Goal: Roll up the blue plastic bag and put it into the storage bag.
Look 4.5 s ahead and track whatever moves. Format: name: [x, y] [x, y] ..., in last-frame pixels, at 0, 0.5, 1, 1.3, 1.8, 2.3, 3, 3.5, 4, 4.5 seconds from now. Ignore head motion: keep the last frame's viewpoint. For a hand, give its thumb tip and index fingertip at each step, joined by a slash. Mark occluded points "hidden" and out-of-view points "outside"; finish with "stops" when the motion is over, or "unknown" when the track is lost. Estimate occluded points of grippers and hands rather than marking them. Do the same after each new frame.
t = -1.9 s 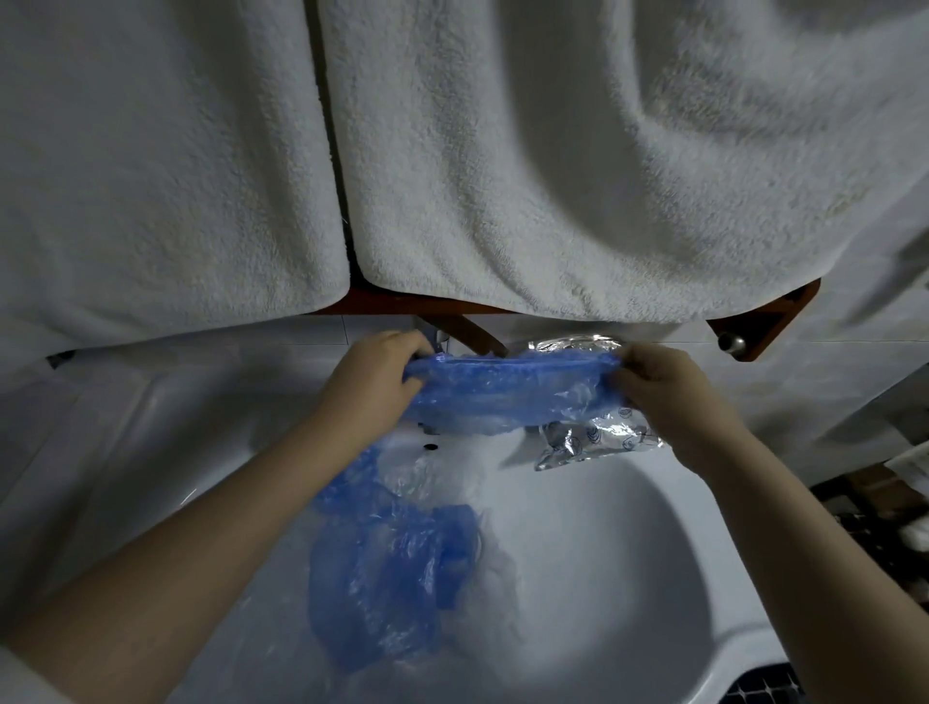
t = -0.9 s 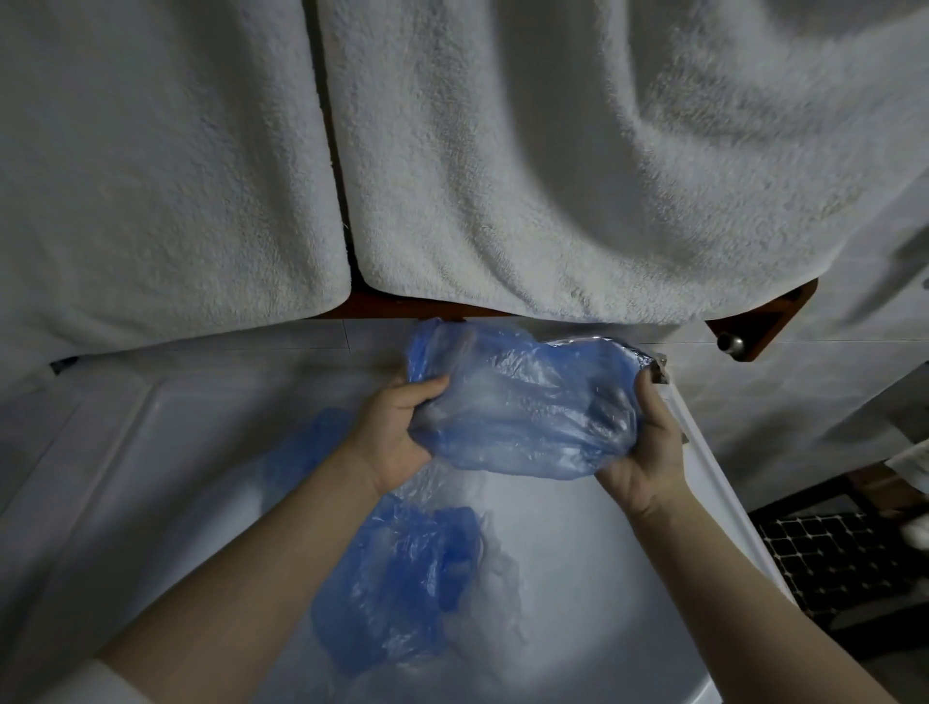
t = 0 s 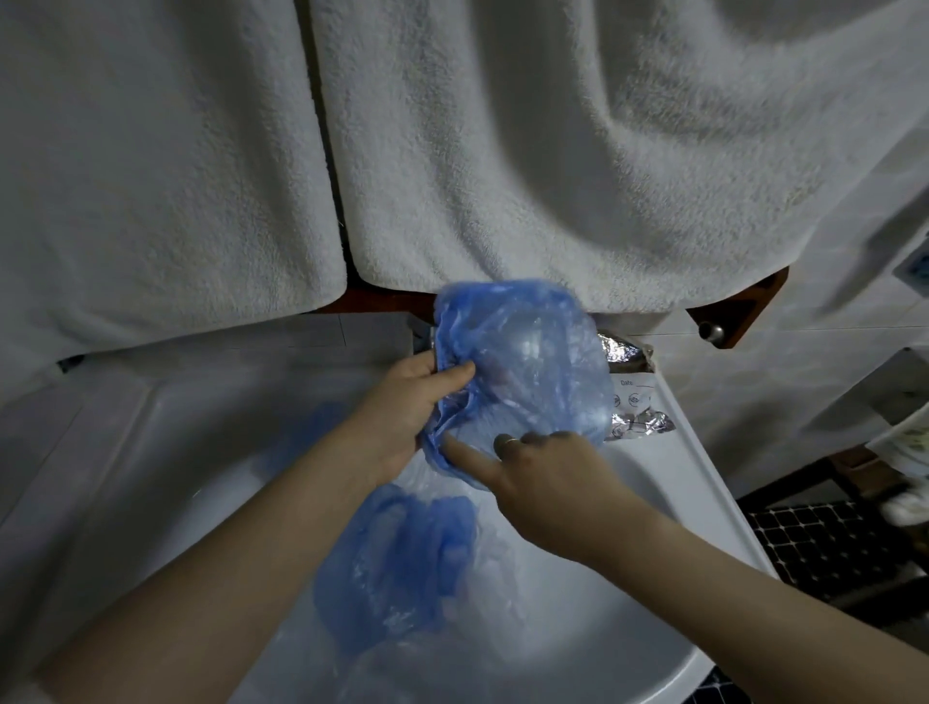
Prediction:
blue plastic bag: [518, 370] [506, 367] [507, 342] [517, 353] [525, 341] [545, 351] [538, 371] [580, 370] [554, 425] [542, 425]
left hand: [474, 364]/[490, 360] [468, 340]/[480, 335] [470, 376]/[480, 374] [463, 397]/[480, 400] [481, 390]/[495, 384] [495, 392]/[505, 383] [486, 397]/[503, 392] [516, 395]/[502, 386] [519, 395]/[484, 403] [489, 404]/[498, 380]
right hand: [510, 496]/[455, 434] [532, 417]/[526, 397] [532, 417]/[524, 419] [578, 411]/[570, 404] [569, 410]/[553, 393] [529, 401]/[516, 411] [581, 403]/[573, 392] [645, 407]/[641, 404] [594, 365]/[647, 387] [591, 391]/[589, 384]

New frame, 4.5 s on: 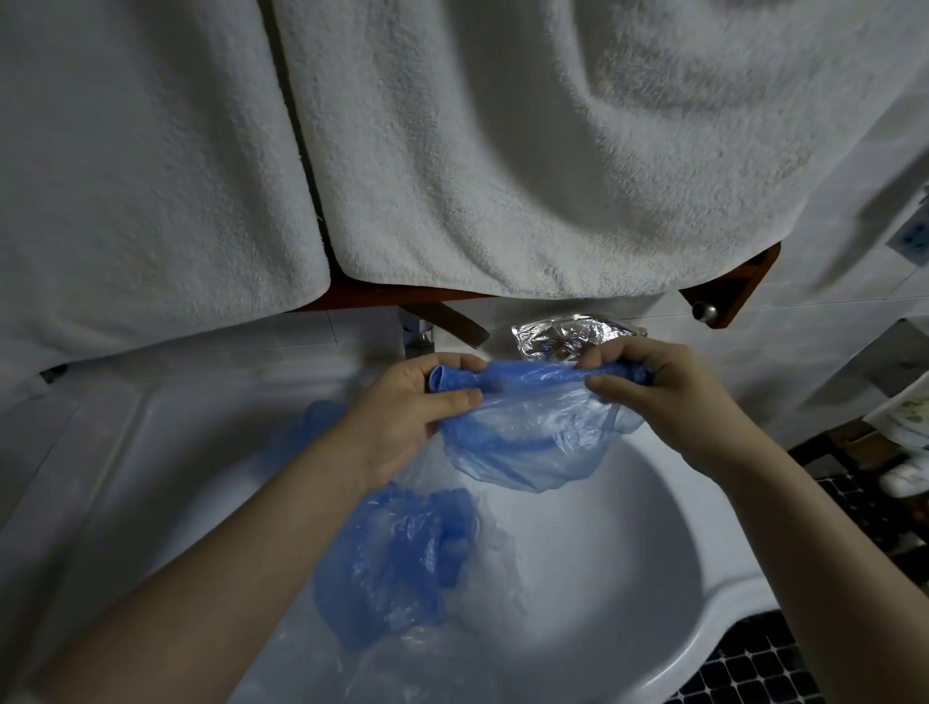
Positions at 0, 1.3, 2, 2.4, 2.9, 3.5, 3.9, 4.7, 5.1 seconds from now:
blue plastic bag: [534, 415] [514, 406] [501, 407] [468, 406] [400, 418] [451, 419] [479, 415] [515, 418] [551, 416]
left hand: [479, 396]/[487, 371] [496, 404]/[501, 371] [443, 377]/[460, 355] [431, 382]/[441, 366] [381, 418]/[382, 374] [421, 395]/[428, 374] [455, 390]/[465, 374] [508, 440]/[512, 396] [516, 415]/[530, 407]
right hand: [582, 378]/[580, 371] [528, 393]/[542, 371] [545, 380]/[541, 368] [514, 355]/[512, 345] [415, 419]/[444, 401] [494, 405]/[504, 423] [523, 376]/[512, 371] [525, 434]/[540, 397] [571, 432]/[592, 428]

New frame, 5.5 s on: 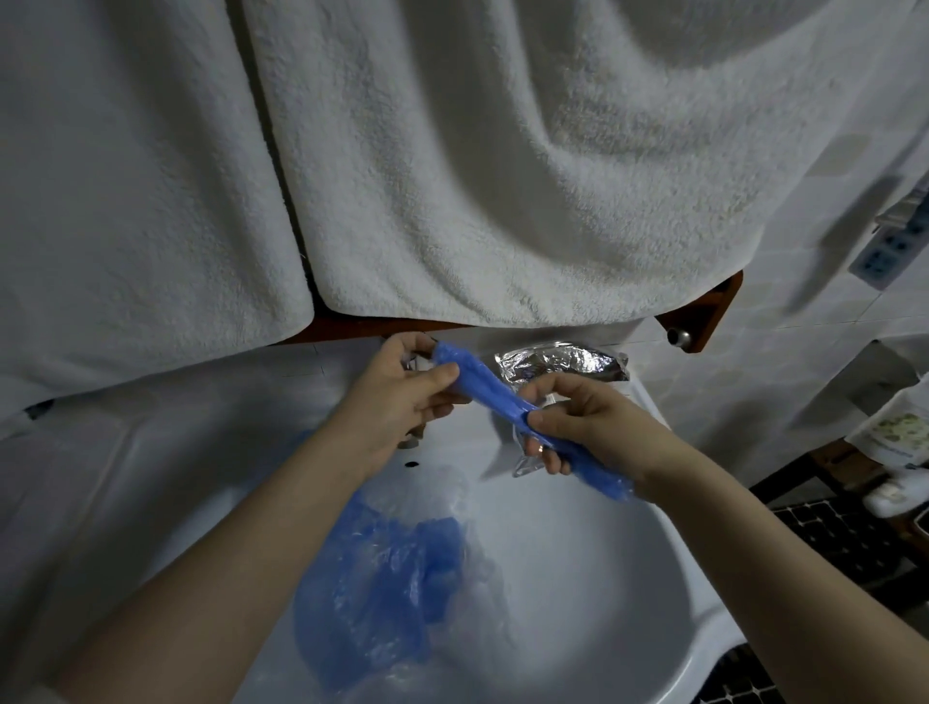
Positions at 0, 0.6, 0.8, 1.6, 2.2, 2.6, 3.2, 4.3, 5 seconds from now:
blue plastic bag: [515, 409] [491, 399] [483, 388] [478, 374] [481, 375] [491, 374] [482, 383] [512, 397] [553, 373]
silver foil storage bag: [563, 380] [563, 380] [563, 380] [563, 380] [563, 380] [563, 380] [563, 380] [563, 380] [555, 401]
left hand: [452, 367]/[445, 349] [487, 368]/[458, 338] [493, 374]/[458, 329] [487, 378]/[458, 333] [490, 382]/[476, 343] [487, 371]/[499, 348] [468, 359]/[490, 360] [512, 404]/[500, 376] [508, 379]/[505, 383]
right hand: [527, 417]/[523, 414] [522, 436]/[507, 439] [519, 449]/[501, 438] [496, 437]/[504, 372] [494, 391]/[491, 392] [486, 397]/[515, 375] [494, 402]/[489, 395] [515, 396]/[513, 364] [559, 369]/[565, 371]

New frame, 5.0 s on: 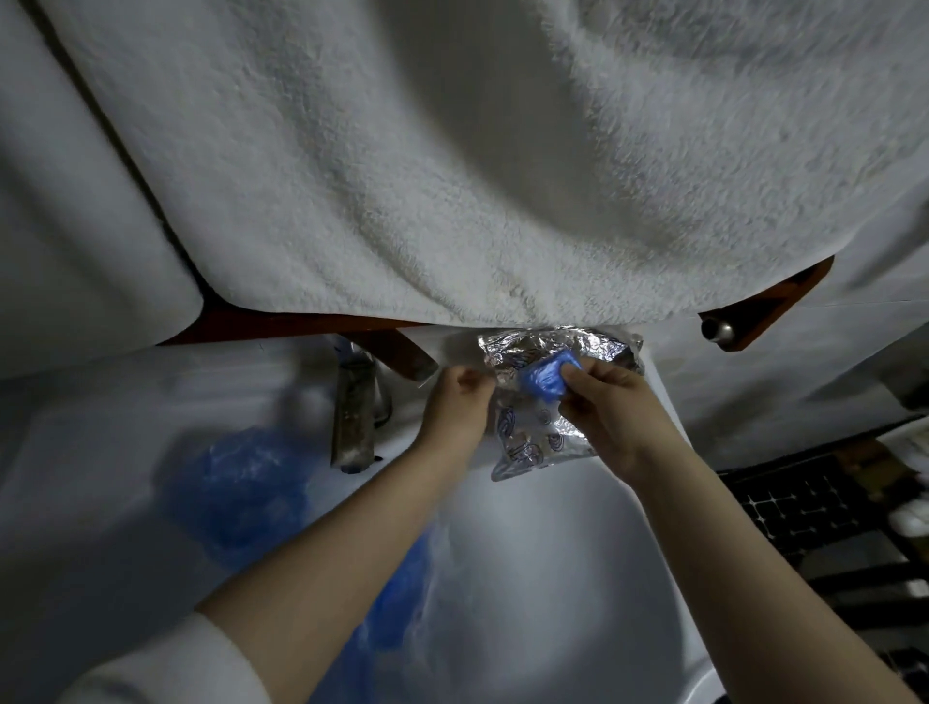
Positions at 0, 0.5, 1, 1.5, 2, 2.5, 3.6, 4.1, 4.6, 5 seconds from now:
blue plastic bag: [549, 377] [562, 371] [545, 426] [532, 470] hidden hidden hidden hidden hidden hidden
blue plastic bag: [356, 665] [356, 665] [356, 665] [356, 665] [356, 665] [356, 665] [300, 604] outside [292, 565] [272, 547]
silver foil storage bag: [549, 406] [560, 401] [526, 492] [497, 531] [519, 421] [523, 413] [525, 448] stops
left hand: [492, 370]/[489, 373] [505, 370]/[508, 375] [476, 413]/[487, 416] [491, 443]/[498, 448] [469, 389]/[472, 393] [470, 426]/[490, 414] [314, 534]/[265, 554] [273, 563]/[236, 634] [243, 526]/[266, 511] [206, 491]/[249, 462]
right hand: [557, 370]/[566, 380] [572, 361]/[567, 363] [553, 423]/[551, 418] [532, 500]/[521, 508] [570, 395]/[571, 385] [528, 365]/[549, 350] [307, 582]/[317, 513] [251, 655]/[324, 628] [335, 590]/[365, 571] [336, 507]/[325, 480]

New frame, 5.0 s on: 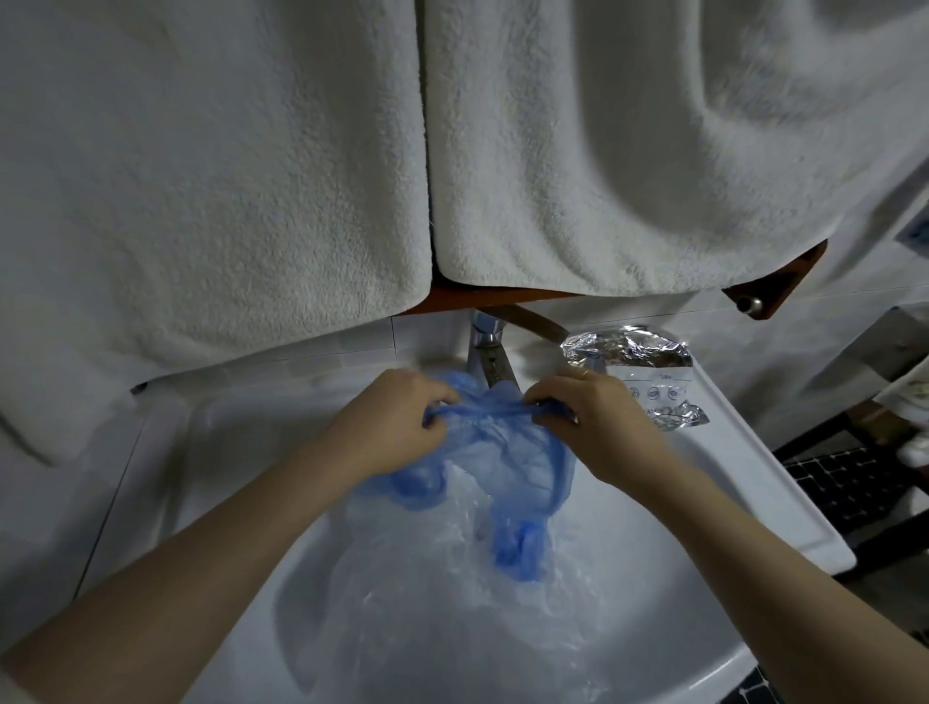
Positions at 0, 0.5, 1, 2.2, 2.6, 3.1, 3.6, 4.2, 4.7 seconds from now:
blue plastic bag: [493, 447] [487, 439] [516, 409] [586, 301] [553, 347] [533, 361] [560, 327] [601, 323] [583, 341]
left hand: [443, 411]/[460, 395] [443, 403]/[443, 403] [432, 350]/[463, 343] [446, 330]/[489, 365] [504, 362]/[514, 363] [486, 352]/[500, 358] [529, 369]/[541, 372] [527, 377]/[564, 372] [547, 379]/[548, 372]
right hand: [535, 416]/[523, 399] [562, 378]/[550, 377] [600, 399]/[579, 398] [579, 361]/[543, 302] [525, 438]/[450, 411] [568, 383]/[595, 346] [580, 379]/[577, 380] [684, 401]/[625, 387] [606, 387]/[586, 390]

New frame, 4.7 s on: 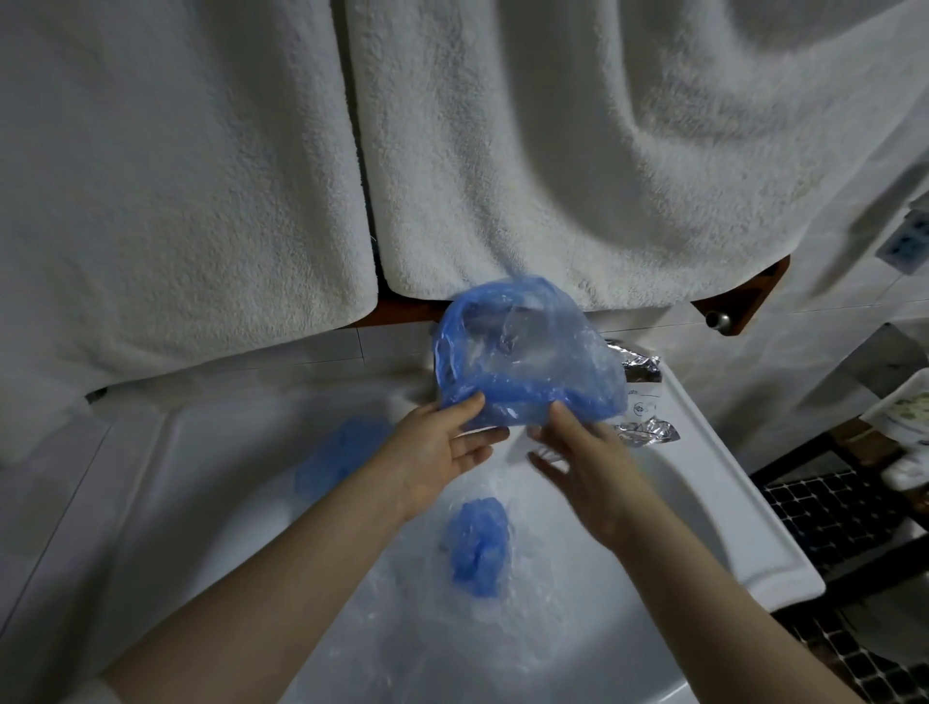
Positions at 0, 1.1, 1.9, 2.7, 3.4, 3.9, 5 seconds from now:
blue plastic bag: [525, 356] [527, 361] [523, 432] [500, 430] [485, 431] [490, 446] [504, 437]
left hand: [487, 393]/[493, 386] [470, 396]/[479, 389] [498, 436]/[485, 428] [487, 435]/[491, 405] [461, 390]/[465, 377] [461, 414]/[485, 415] [456, 419]/[460, 408]
right hand: [544, 403]/[532, 405] [565, 400]/[553, 382] [564, 358]/[577, 378] [516, 428]/[527, 403] [506, 400]/[501, 391] [495, 441]/[523, 423] [551, 424]/[575, 452]

